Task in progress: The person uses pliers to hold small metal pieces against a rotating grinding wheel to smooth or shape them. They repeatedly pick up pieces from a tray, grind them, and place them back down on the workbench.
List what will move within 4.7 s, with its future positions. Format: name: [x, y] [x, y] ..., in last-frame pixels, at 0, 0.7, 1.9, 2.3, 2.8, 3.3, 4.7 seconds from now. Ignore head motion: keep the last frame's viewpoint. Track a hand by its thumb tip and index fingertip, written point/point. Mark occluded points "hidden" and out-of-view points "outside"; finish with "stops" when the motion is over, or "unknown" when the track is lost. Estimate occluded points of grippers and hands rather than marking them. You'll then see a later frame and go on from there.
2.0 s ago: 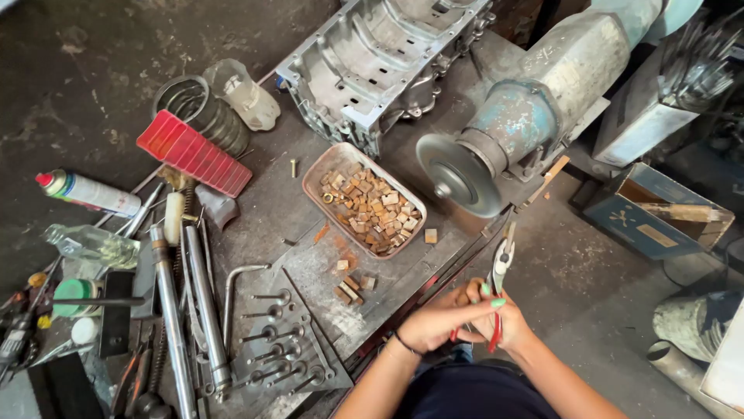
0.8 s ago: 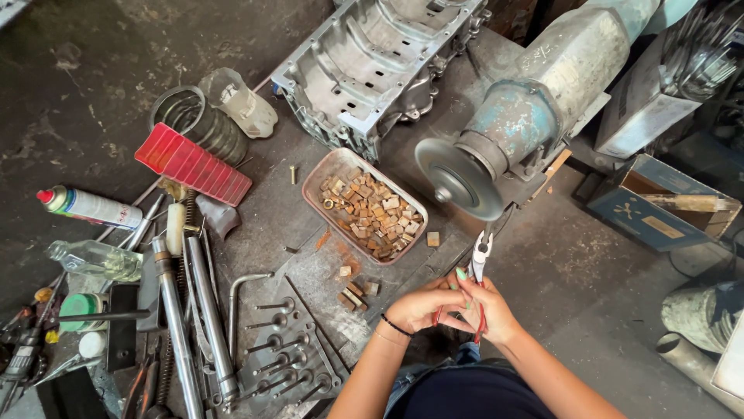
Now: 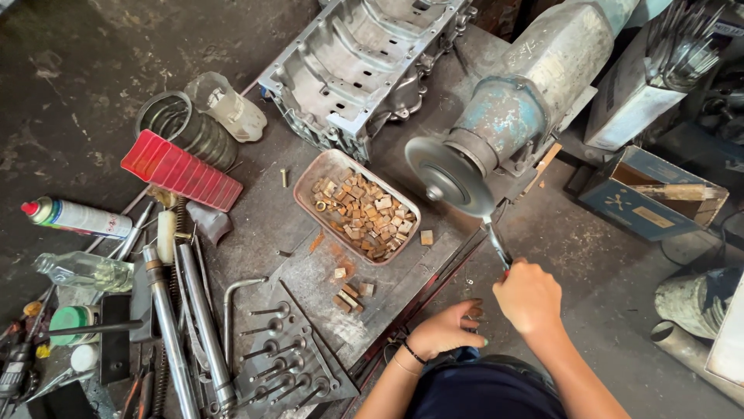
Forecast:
red-handled pliers: [501, 253] [475, 295] [453, 325] [481, 299] [479, 301] [473, 308] [474, 313]
small flat metal piece: [485, 216] [443, 269] [395, 280] [404, 270] [434, 290] [428, 295] [453, 275]
left hand: [483, 342]/[482, 300] [470, 333]/[470, 301] [406, 287]/[396, 277] [419, 285]/[402, 254] [416, 297]/[426, 289] [425, 300]/[431, 297] [448, 278]/[466, 287]
right hand: [510, 279]/[516, 283] [478, 316]/[488, 329] [439, 338]/[447, 368] [468, 313]/[453, 299] [485, 318]/[478, 301] [486, 323]/[499, 330] [465, 326]/[484, 339]

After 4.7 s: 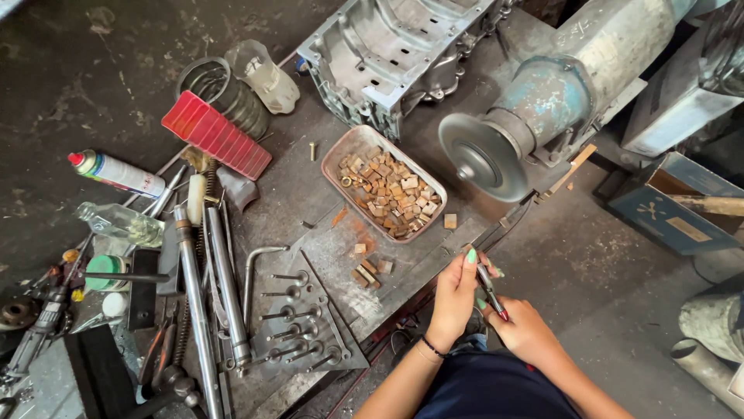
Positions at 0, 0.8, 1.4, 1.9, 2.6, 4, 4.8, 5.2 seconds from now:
red-handled pliers: [492, 297] [512, 304] [525, 293] [519, 294] [526, 233] [510, 254] [554, 229] [530, 235]
small flat metal piece: [474, 255] [501, 249] [534, 235] [524, 234] [541, 186] [504, 217] [558, 191] [522, 200]
left hand: [471, 254]/[489, 266] [504, 253]/[516, 268] [531, 238]/[542, 250] [521, 233]/[533, 254] [540, 276]/[528, 249] [534, 308]/[527, 273] [477, 340]/[479, 324] [477, 346]/[478, 341]
right hand: [481, 308]/[499, 323] [501, 342]/[498, 333] [505, 327]/[516, 322] [502, 328]/[505, 320] [498, 261]/[509, 267] [488, 279]/[502, 292] [529, 249]/[555, 259] [523, 247]/[544, 255]

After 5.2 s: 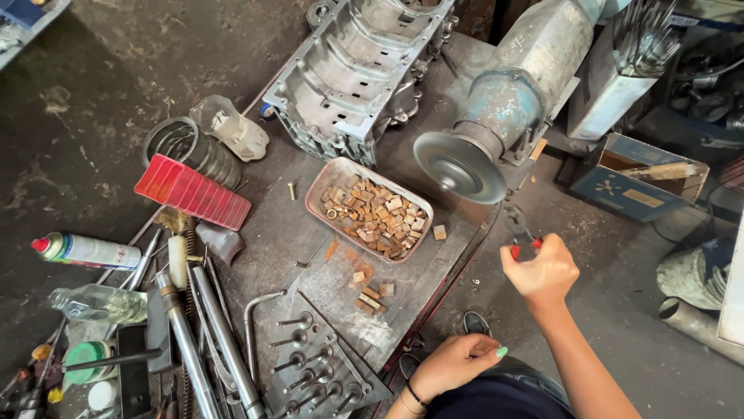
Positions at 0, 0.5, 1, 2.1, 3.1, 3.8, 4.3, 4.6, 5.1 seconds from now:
red-handled pliers: [522, 236] [563, 287] [508, 306] [504, 322] [512, 323] [521, 297] [550, 263] [527, 255] [523, 242]
small flat metal piece: [507, 205] [555, 258] [487, 274] [481, 296] [492, 300] [507, 279] [539, 243] [521, 226] [528, 211]
left hand: [501, 355]/[499, 350] [489, 310]/[493, 298] [489, 291]/[481, 283] [476, 305]/[474, 304] [484, 310]/[483, 306] [506, 346]/[482, 304] [545, 321]/[531, 283] [516, 326]/[519, 283] [499, 294]/[503, 275]
right hand: [518, 248]/[540, 253] [545, 311]/[551, 315] [506, 345]/[504, 334] [507, 354]/[486, 341] [503, 336]/[498, 332] [505, 298]/[509, 315] [532, 263]/[531, 278] [501, 276]/[505, 265] [491, 256]/[507, 255]

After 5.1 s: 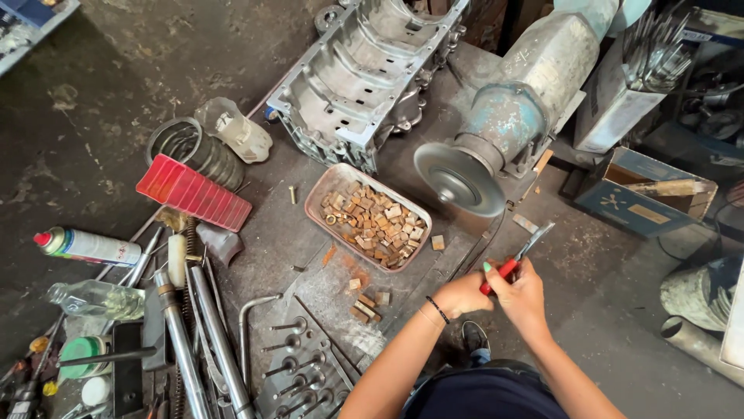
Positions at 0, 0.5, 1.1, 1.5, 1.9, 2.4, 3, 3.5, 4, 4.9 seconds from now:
red-handled pliers: [520, 255] [509, 247] [503, 245] [504, 246] [501, 243] [502, 247] [513, 246] [532, 248] [525, 224] [529, 222]
small flat metal piece: [525, 223] [513, 213] [510, 212] [511, 213] [509, 210] [511, 215] [513, 218] [515, 230] [499, 222] [502, 217]
left hand: [494, 307]/[499, 287] [502, 259]/[512, 270] [488, 255]/[486, 267] [494, 263]/[492, 272] [502, 268]/[503, 269] [498, 267]/[502, 276] [513, 286]/[500, 282] [541, 274]/[538, 273] [564, 243]/[552, 246] [576, 236]/[544, 231]
right hand: [486, 268]/[503, 268] [485, 263]/[514, 263] [478, 258]/[506, 260] [478, 261]/[505, 264] [476, 257]/[502, 261] [476, 260]/[502, 265] [485, 259]/[488, 258] [513, 274]/[520, 273] [532, 256]/[531, 251] [540, 248]/[539, 246]

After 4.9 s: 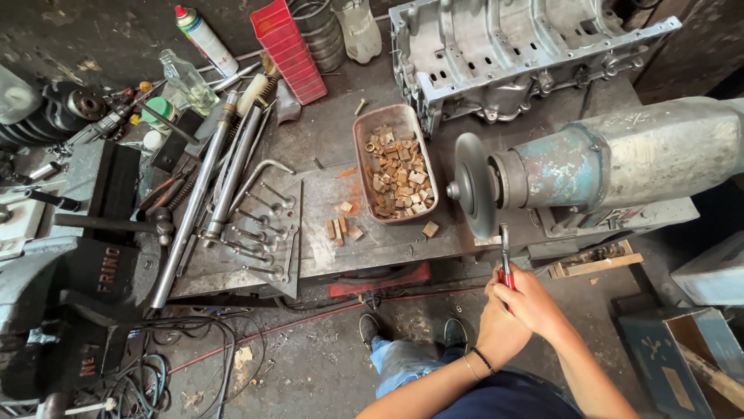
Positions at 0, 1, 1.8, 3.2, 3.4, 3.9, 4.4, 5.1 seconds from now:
red-handled pliers: [506, 261] [518, 275] [442, 271] [466, 249] [465, 250] [468, 250] [454, 335] [467, 259]
small flat metal piece: [488, 240] [519, 246] [466, 271] [487, 239] [488, 240] [492, 241] [488, 347] [488, 253]
left hand: [527, 300]/[512, 278] [503, 336]/[500, 300] [402, 292]/[415, 278] [432, 332]/[407, 332] [432, 333]/[408, 333] [430, 335]/[406, 331] [414, 320]/[406, 301] [388, 341]/[390, 326]
right hand: [496, 288]/[497, 287] [484, 312]/[487, 287] [415, 252]/[412, 254] [450, 238]/[448, 255] [448, 239]/[447, 254] [451, 238]/[449, 253] [419, 292]/[422, 294] [442, 247]/[438, 254]

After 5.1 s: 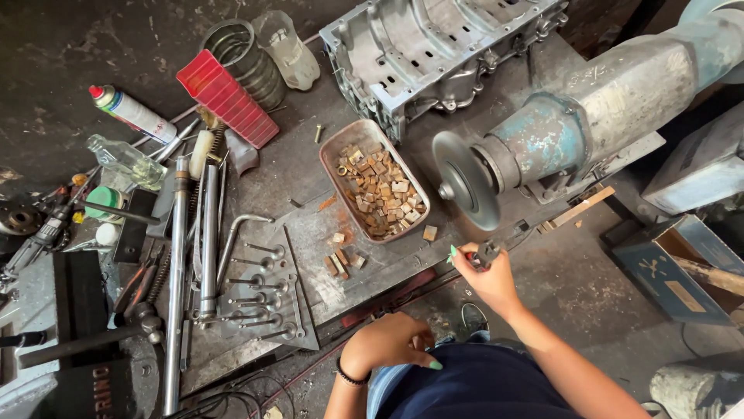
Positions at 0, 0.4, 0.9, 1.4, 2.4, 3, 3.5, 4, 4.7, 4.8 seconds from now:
red-handled pliers: [481, 257] [481, 246] [473, 267] [480, 289] [403, 300] [405, 293] [432, 320] [447, 325] [440, 309] [431, 308]
small flat metal piece: [500, 244] [498, 234] [484, 252] [468, 265] [358, 304] [325, 277] hidden hidden hidden hidden
small rusty metal piece: [330, 267] [330, 267] [330, 267] [330, 267] [330, 267] [330, 267] [330, 267] [327, 268] [350, 291] [364, 300]
left hand: [435, 368]/[430, 350] [437, 356]/[426, 352] [440, 358]/[427, 348] [486, 356]/[486, 326] [373, 313]/[365, 304] [342, 277]/[338, 276] [318, 296]/[320, 291] [332, 283]/[316, 256] [347, 313]/[350, 276] [362, 324]/[362, 280]
right hand: [453, 253]/[452, 260] [456, 245]/[453, 256] [449, 263]/[445, 271] [492, 302]/[507, 310] [417, 319]/[420, 307] [415, 306]/[404, 288] [453, 329]/[423, 304] [454, 339]/[429, 313] [433, 321]/[427, 296] [426, 323]/[412, 303]

